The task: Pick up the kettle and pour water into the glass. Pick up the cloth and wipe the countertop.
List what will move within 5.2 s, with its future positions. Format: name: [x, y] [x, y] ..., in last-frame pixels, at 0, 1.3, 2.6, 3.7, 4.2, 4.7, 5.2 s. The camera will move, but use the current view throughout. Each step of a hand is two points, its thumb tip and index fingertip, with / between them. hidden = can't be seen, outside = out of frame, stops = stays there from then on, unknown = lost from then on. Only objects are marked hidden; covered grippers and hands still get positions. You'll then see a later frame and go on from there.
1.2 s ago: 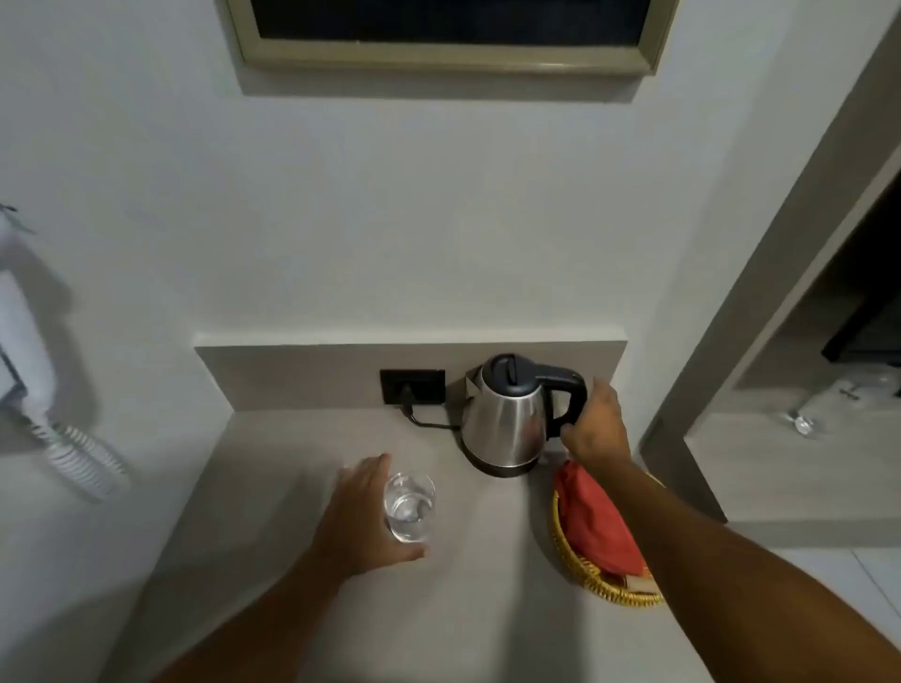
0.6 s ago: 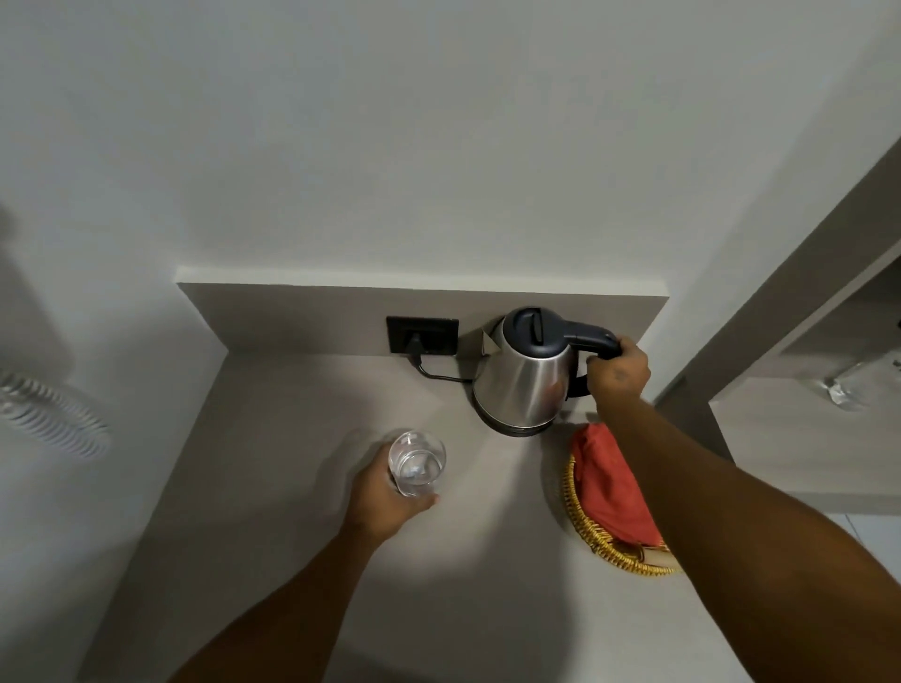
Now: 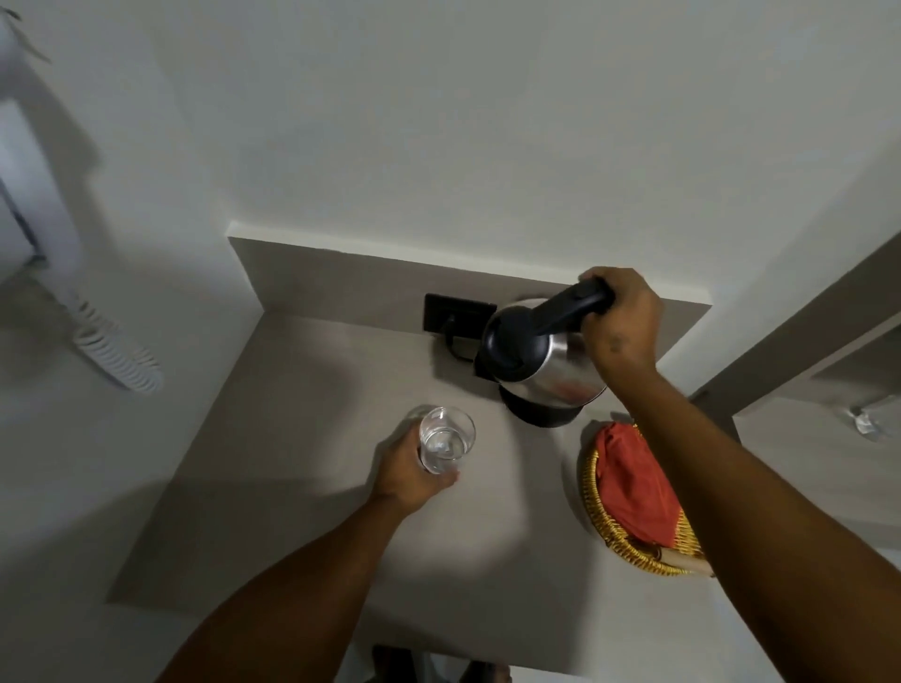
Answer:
steel electric kettle with black handle: [546, 356] [529, 365] [553, 380] [561, 363] stops
red cloth: [633, 484] [633, 484] [633, 484] [633, 484] [635, 467] [629, 452] [513, 470]
left hand: [459, 482]/[437, 425] [458, 482]/[436, 428] [458, 489]/[441, 424] [457, 486]/[441, 427] [449, 486]/[425, 417] [449, 483]/[418, 419] [454, 486]/[424, 414]
right hand: [596, 313]/[581, 282] [487, 330]/[471, 307] [622, 365]/[623, 336] [626, 366]/[638, 339] [595, 462]/[636, 437] [626, 455]/[642, 437] [490, 470]/[508, 439]

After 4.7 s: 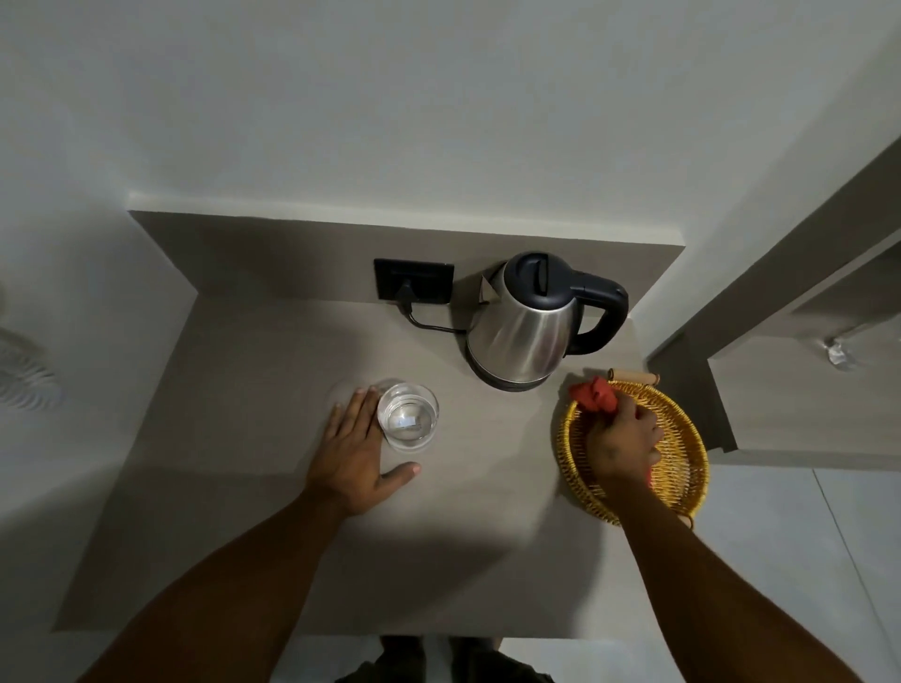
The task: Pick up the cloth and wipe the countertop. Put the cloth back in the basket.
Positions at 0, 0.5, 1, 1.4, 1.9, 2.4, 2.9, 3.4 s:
clear drinking glass: [407, 417] [407, 417] [377, 396] [316, 379] [325, 382] [394, 409] [446, 405] [397, 424]
red cloth: [602, 408] [484, 440] [421, 477] [459, 415] [411, 391] [479, 424] [522, 413] [604, 424]
left hand: [416, 462]/[379, 396] [421, 465]/[385, 391] [403, 425]/[374, 374] [343, 410]/[305, 357] [354, 412]/[323, 360] [414, 445]/[390, 385] [467, 441]/[450, 379] [409, 467]/[376, 409]
right hand: [599, 414]/[615, 393] [457, 444]/[476, 410] [383, 496]/[391, 467] [435, 415]/[448, 387] [380, 401]/[388, 367] [453, 431]/[469, 401] [504, 419]/[519, 390] [585, 419]/[614, 402]

